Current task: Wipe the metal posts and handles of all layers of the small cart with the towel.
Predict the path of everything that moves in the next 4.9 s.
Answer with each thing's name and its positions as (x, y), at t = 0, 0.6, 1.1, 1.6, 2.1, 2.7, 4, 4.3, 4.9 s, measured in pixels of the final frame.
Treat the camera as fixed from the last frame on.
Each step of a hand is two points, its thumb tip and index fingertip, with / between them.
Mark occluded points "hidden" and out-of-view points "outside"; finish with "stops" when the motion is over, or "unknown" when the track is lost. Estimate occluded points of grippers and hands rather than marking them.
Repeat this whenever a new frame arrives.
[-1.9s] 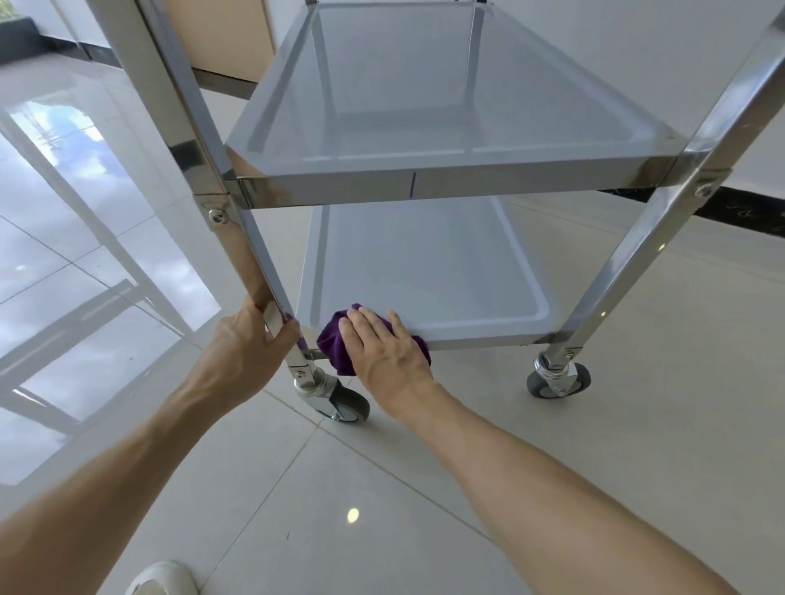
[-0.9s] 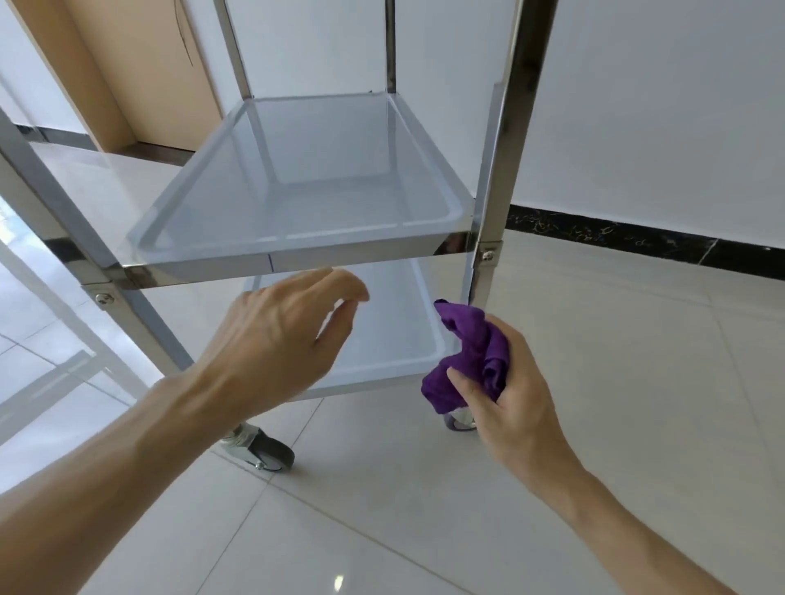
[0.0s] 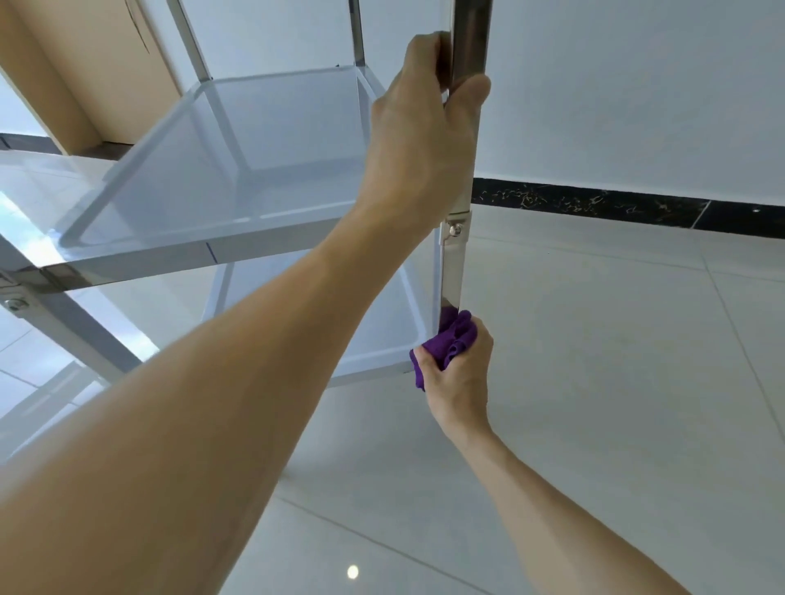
purple towel: (444, 346) (440, 320) (430, 350) (302, 209) (173, 225) (187, 244) (218, 260) outside hidden
three-tier steel cart: (264, 166) (255, 163) (226, 152) (108, 145) (52, 137) (82, 138) (261, 134) (317, 110) (321, 94)
left hand: (471, 73)/(461, 63) (458, 70)/(449, 52) (386, 86)/(386, 72) (101, 161)/(104, 142) outside outside outside outside unknown
right hand: (419, 351)/(448, 327) (422, 322)/(442, 301) (415, 351)/(424, 319) (308, 239)/(282, 176) (197, 252)/(138, 196) (186, 260)/(177, 228) (216, 290)/(206, 242) outside unknown

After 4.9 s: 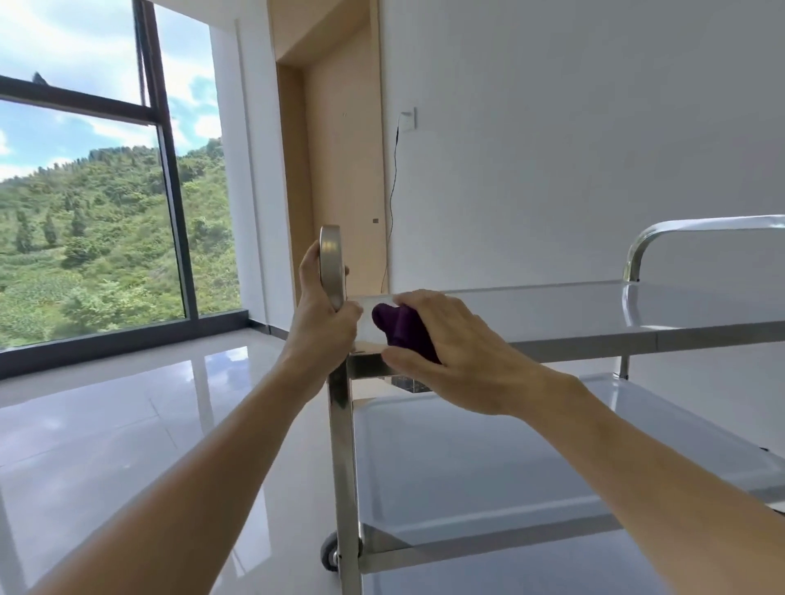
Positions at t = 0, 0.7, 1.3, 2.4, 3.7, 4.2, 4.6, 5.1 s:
purple towel: (405, 331) (387, 371) (402, 370) (531, 372) (506, 372) (688, 376) (635, 373) (754, 371)
three-tier steel cart: (546, 448) (541, 439) (535, 442) (499, 454) (498, 465) (479, 465) (478, 466) (485, 457)
left hand: (359, 301)/(328, 235) (346, 307)/(323, 236) (341, 301)/(318, 233) (446, 356)/(446, 330) (433, 363)/(425, 341) (380, 355)/(379, 341) (569, 364)/(572, 324) (563, 390)/(581, 331)
right hand: (385, 354)/(390, 299) (383, 393)/(381, 327) (399, 385)/(397, 333) (540, 373)/(519, 336) (504, 398)/(499, 340) (664, 401)/(667, 334) (617, 397)/(624, 336) (716, 392)/(752, 325)

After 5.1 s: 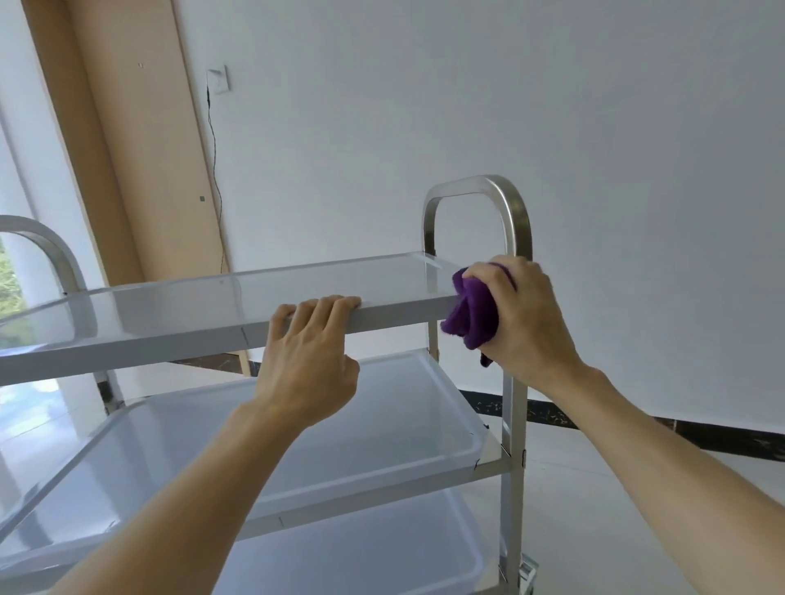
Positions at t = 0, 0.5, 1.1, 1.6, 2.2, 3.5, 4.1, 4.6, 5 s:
purple towel: (475, 309) (495, 351) (499, 356) (499, 395) (489, 455) (456, 467) (351, 509) (374, 536) (331, 545)
three-tier steel cart: (270, 436) (279, 441) (292, 455) (293, 457) (282, 471) (268, 463) (259, 469) (275, 454) (289, 452)
left hand: (344, 353)/(353, 296) (359, 356)/(375, 298) (352, 361)/(372, 299) (350, 367)/(372, 301) (363, 414)/(379, 375) (307, 549)/(331, 486) (303, 533)/(329, 466) (370, 525)/(368, 470) (298, 552)/(315, 487)
right hand: (455, 331)/(471, 274) (450, 369)/(485, 323) (489, 385)/(485, 337) (490, 417)/(487, 381) (489, 483)/(484, 433) (443, 510)/(438, 456) (363, 558)/(360, 434) (426, 494)/(394, 451) (463, 494)/(421, 456)

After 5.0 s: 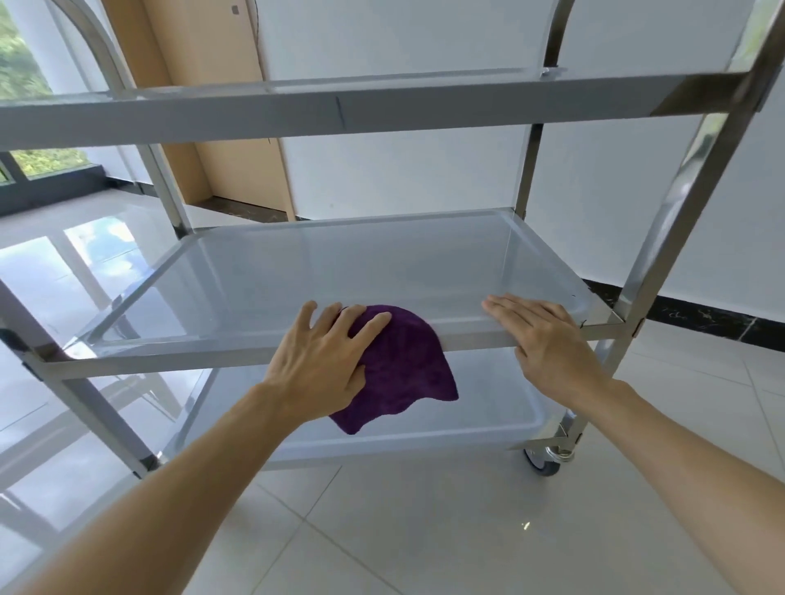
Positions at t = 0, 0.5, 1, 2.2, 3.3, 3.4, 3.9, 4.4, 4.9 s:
purple towel: (390, 364) (369, 377) (209, 375) (230, 385) (230, 374) (228, 376) (222, 476) (287, 419) (273, 478)
three-tier steel cart: (350, 276) (381, 278) (403, 275) (453, 279) (446, 274) stops
left hand: (358, 365)/(375, 312) (412, 376)/(379, 319) (239, 369)/(246, 317) (272, 376)/(270, 323) (267, 351)/(261, 324) (270, 351)/(263, 326) (227, 425)/(240, 414) (287, 428)/(295, 404) (279, 496)/(292, 458)
right hand: (529, 341)/(489, 299) (475, 354)/(464, 297) (456, 352)/(427, 302) (539, 358)/(503, 312) (347, 362)/(353, 327) (358, 355)/(354, 331) (324, 414)/(305, 400) (348, 469)/(355, 441) (344, 498)/(345, 443)

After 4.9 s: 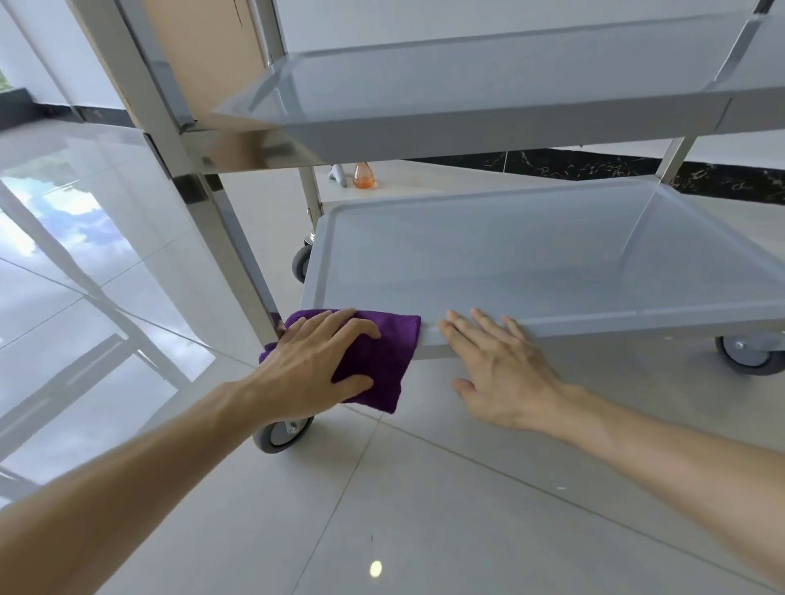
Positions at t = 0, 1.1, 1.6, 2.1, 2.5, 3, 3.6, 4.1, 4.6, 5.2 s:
purple towel: (359, 357) (415, 342) (411, 347) (491, 359) (462, 347) (509, 340) (511, 338) (682, 346) (655, 342) (689, 344)
three-tier steel cart: (552, 74) (538, 71) (540, 77) (541, 74) (541, 74) (542, 72) (531, 71) (520, 71) (510, 73) (497, 77)
left hand: (371, 378)/(379, 332) (431, 372)/(435, 314) (438, 383)/(426, 310) (511, 359)/(484, 288) (419, 337)/(419, 320) (425, 352)/(418, 310) (403, 370)/(408, 316) (434, 359)/(438, 315) (487, 346)/(521, 295) (483, 348)/(522, 295)
right hand: (451, 374)/(441, 312) (547, 375)/(521, 297) (532, 393)/(512, 310) (528, 388)/(499, 311) (500, 370)/(487, 317) (478, 376)/(463, 313) (467, 354)/(459, 300) (637, 372)/(628, 311) (618, 367)/(603, 306) (657, 364)/(654, 304)

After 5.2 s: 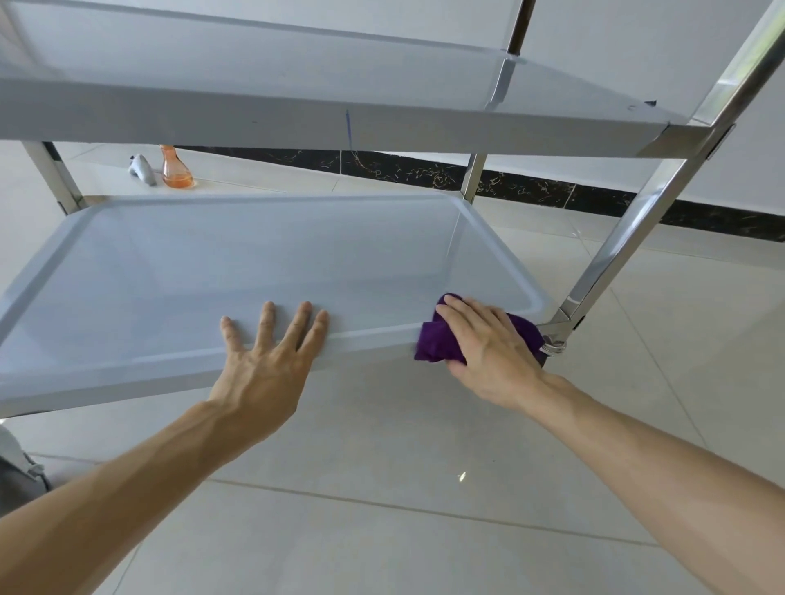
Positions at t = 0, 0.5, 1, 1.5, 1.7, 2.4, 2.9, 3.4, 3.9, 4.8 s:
purple towel: (469, 334) (487, 345) (372, 342) hidden hidden outside outside outside outside outside
three-tier steel cart: (264, 67) (261, 63) (266, 60) (266, 60) (266, 60) (318, 39) (372, 48) (405, 42) (418, 34) (440, 36)
left hand: (286, 368)/(318, 306) (315, 367)/(320, 315) (230, 351)/(265, 328) unknown
right hand: (447, 356)/(442, 301) (484, 349)/(458, 312) (367, 337)/(330, 295) unknown

